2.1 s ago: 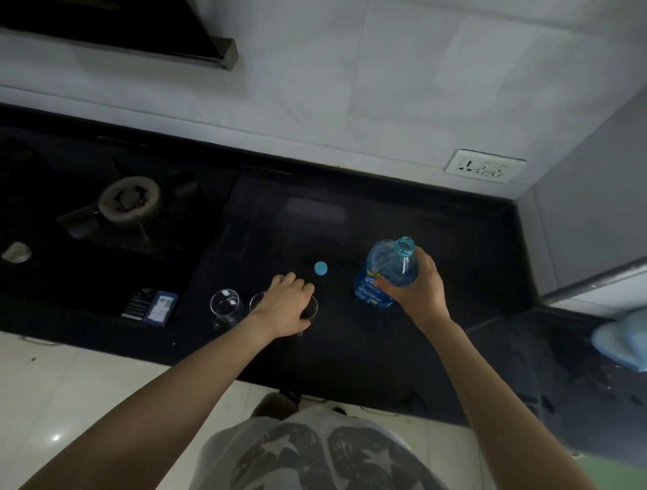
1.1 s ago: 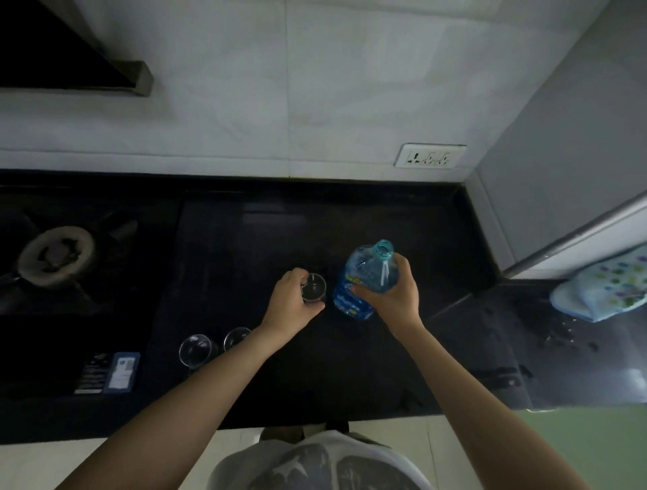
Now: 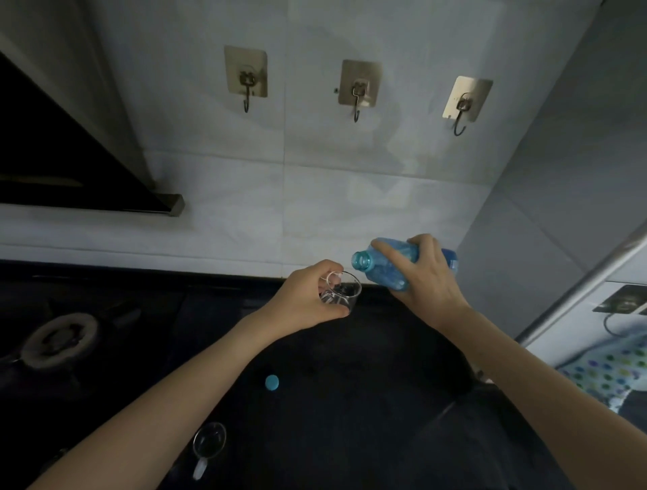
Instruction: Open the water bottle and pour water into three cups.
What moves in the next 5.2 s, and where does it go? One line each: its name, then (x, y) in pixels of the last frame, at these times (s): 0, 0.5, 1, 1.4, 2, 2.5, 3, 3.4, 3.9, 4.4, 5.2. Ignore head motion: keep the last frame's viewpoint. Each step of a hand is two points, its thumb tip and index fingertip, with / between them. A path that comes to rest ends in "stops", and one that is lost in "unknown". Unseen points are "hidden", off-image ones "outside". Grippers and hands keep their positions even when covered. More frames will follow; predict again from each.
blue plastic water bottle: (402, 263) (405, 257) (407, 253) (408, 252) (408, 253) (410, 252) (410, 253) (389, 273) (377, 327) (356, 393) (347, 402)
small glass cup with clear handle: (343, 290) (340, 296) (339, 300) (340, 302) (340, 303) (341, 304) (340, 304) (337, 307) (320, 332) (305, 389) (299, 428)
left hand: (348, 312)/(345, 271) (347, 317)/(342, 277) (347, 320)/(342, 280) (348, 324)/(345, 288) (348, 325)/(345, 288) (350, 327)/(347, 291) (350, 326)/(343, 289) (349, 327)/(341, 293) (335, 349)/(323, 316) (317, 406)/(303, 380) (309, 448)/(294, 425)
right hand: (393, 283)/(379, 241) (397, 279)/(374, 242) (401, 277)/(375, 241) (407, 276)/(376, 241) (408, 276)/(377, 243) (409, 273)/(376, 242) (407, 274)/(375, 243) (384, 297)/(366, 255) (359, 336)/(382, 289) (340, 400)/(367, 357) (333, 419)/(361, 377)

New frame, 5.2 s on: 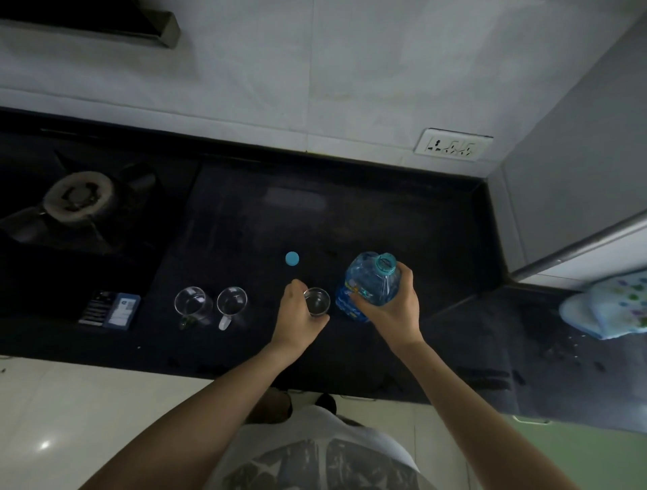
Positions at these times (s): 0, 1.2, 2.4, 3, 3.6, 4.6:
blue plastic water bottle: (368, 285) (367, 287) (366, 285) (401, 213) (451, 111) (479, 76)
small glass cup with white handle: (231, 302) (231, 302) (275, 291) (319, 195) (370, 142) (362, 168)
left hand: (325, 319)/(312, 299) (259, 303)/(231, 273) (289, 307)/(275, 286) (334, 220)/(324, 193) (381, 179)/(372, 132) (372, 200)/(359, 163)
right hand: (351, 298)/(386, 263) (348, 300)/(385, 265) (347, 297)/(387, 269) (376, 220)/(424, 191) (420, 145)/(471, 79) (440, 120)/(475, 47)

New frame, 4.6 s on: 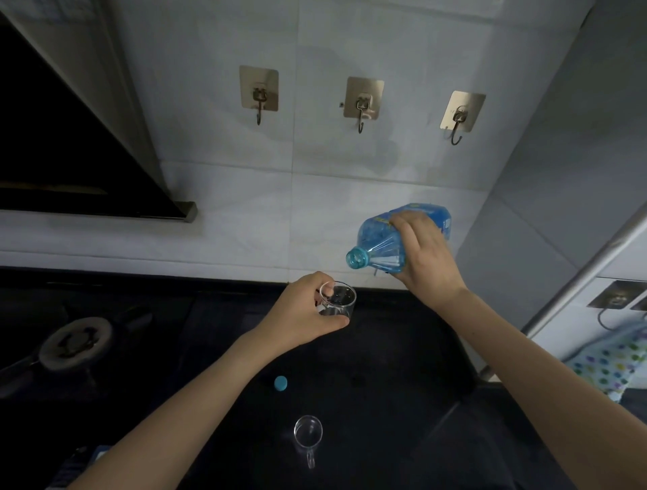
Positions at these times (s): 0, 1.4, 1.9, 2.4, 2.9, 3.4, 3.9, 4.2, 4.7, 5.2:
blue plastic water bottle: (400, 237) (406, 229) (407, 225) (409, 226) (408, 226) (388, 259) (369, 313) (363, 368) (355, 398) (355, 397)
small glass cup with white handle: (338, 300) (343, 302) (339, 303) (339, 306) (338, 307) (337, 309) (322, 331) (298, 363) (273, 414) (274, 428)
left hand: (347, 320)/(335, 295) (353, 320)/(343, 296) (350, 323)/(342, 298) (350, 327)/(341, 303) (349, 327)/(339, 303) (348, 328)/(338, 305) (337, 348)/(325, 325) (310, 381)/(298, 359) (288, 432)/(270, 414) (292, 443)/(266, 421)
right hand: (384, 262)/(393, 223) (395, 254)/(399, 218) (390, 249)/(401, 213) (395, 249)/(403, 213) (391, 250)/(401, 213) (377, 281)/(386, 242) (351, 335)/(378, 294) (343, 377)/(375, 347) (337, 404)/(371, 383) (335, 405)/(371, 382)

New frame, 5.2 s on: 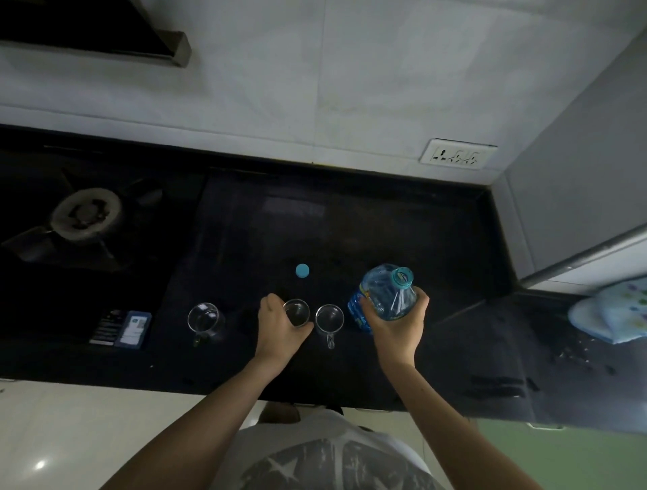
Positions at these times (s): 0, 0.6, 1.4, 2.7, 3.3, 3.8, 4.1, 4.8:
blue plastic water bottle: (383, 296) (382, 297) (374, 290) (376, 291) (429, 238) (494, 156) (518, 125) (513, 109)
small clear glass cup: (204, 319) (204, 319) (204, 319) (266, 295) (364, 243) (409, 204) (421, 200) (413, 205)
left hand: (313, 327)/(287, 306) (309, 331)/(286, 299) (232, 308)/(204, 290) (283, 308)/(270, 284) (374, 267)/(372, 224) (420, 236)/(417, 178) (434, 236)/(424, 178) (429, 243)/(416, 183)
right hand: (361, 301)/(403, 284) (360, 302)/(403, 284) (353, 296)/(395, 279) (355, 297)/(396, 279) (399, 260)/(449, 223) (464, 184)/(517, 126) (484, 156)/(531, 92) (478, 142)/(522, 74)

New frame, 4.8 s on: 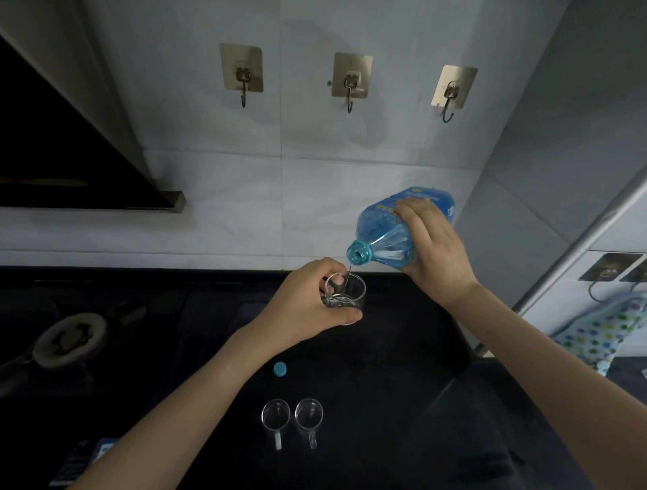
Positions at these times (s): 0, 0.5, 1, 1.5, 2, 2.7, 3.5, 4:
blue plastic water bottle: (401, 226) (409, 225) (409, 222) (409, 225) (409, 221) (410, 220) (386, 260) (361, 315)
small clear glass cup: (345, 292) (346, 293) (345, 294) (346, 297) (344, 302) (341, 304) (337, 306) (311, 332)
left hand: (363, 317)/(350, 278) (362, 316)/(349, 279) (361, 317)/(348, 279) (362, 319)/(350, 284) (359, 325)/(350, 289) (356, 327)/(346, 291) (353, 329)/(343, 294) (327, 352)/(313, 318)
right hand: (388, 247)/(399, 208) (396, 245)/(406, 207) (396, 241)/(406, 205) (409, 239)/(406, 208) (399, 238)/(405, 205) (399, 238)/(404, 204) (374, 280)/(385, 242) (344, 337)/(372, 297)

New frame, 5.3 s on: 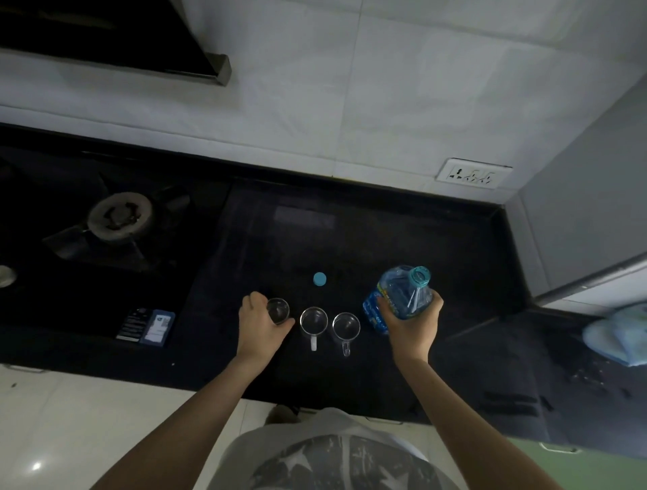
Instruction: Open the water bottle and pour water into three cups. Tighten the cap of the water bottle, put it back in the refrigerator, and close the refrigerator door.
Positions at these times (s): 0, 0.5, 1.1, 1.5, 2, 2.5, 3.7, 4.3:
blue plastic water bottle: (399, 297) (398, 297) (398, 296) (398, 296) (397, 295) (401, 309) stops
small blue bottle cap: (319, 279) (319, 279) (319, 279) (322, 281) (372, 257) (420, 282) stops
left hand: (292, 323)/(270, 308) (298, 324)/(275, 304) (316, 281)/(306, 259) (326, 288)/(329, 268) (378, 265)/(376, 248) (429, 293)/(432, 273) (421, 293)/(438, 277) (436, 286)/(445, 266)
right hand: (378, 300)/(420, 288) (379, 300)/(420, 287) (378, 300)/(421, 287) (378, 300)/(420, 287) (378, 303)/(417, 286) (382, 320)/(411, 290) stops

